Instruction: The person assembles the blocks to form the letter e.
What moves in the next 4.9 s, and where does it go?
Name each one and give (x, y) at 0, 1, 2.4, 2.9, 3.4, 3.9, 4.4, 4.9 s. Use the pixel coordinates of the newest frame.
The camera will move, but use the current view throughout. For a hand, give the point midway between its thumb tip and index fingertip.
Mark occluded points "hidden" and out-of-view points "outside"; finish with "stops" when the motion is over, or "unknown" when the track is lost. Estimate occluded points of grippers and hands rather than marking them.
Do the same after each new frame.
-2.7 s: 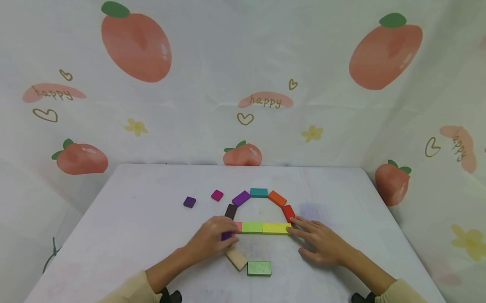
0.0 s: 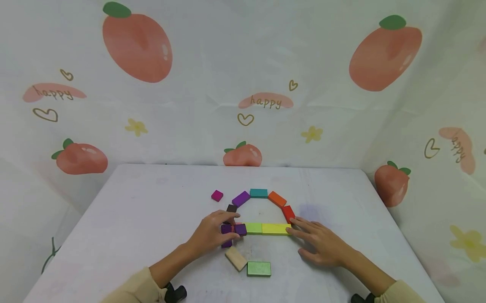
dark purple square block: (241, 230) (273, 259) (279, 270) stops
left hand: (237, 229) (272, 258) (278, 274) (277, 273) (277, 272) (277, 272) (257, 233) (219, 193)

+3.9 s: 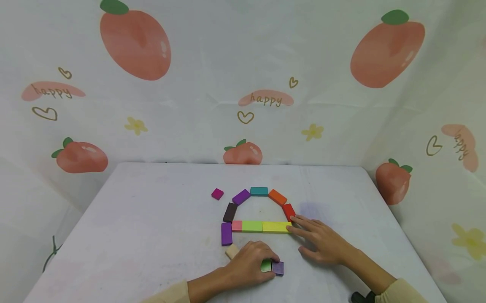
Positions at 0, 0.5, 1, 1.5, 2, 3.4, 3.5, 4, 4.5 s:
magenta square block: (217, 194) (217, 194) (217, 194) (218, 194) (217, 195) (277, 239) (281, 245) (291, 262) (292, 268)
left hand: (277, 270) (257, 231) (219, 192) (214, 191) (213, 191) (277, 235) (282, 242) (293, 260) (294, 266)

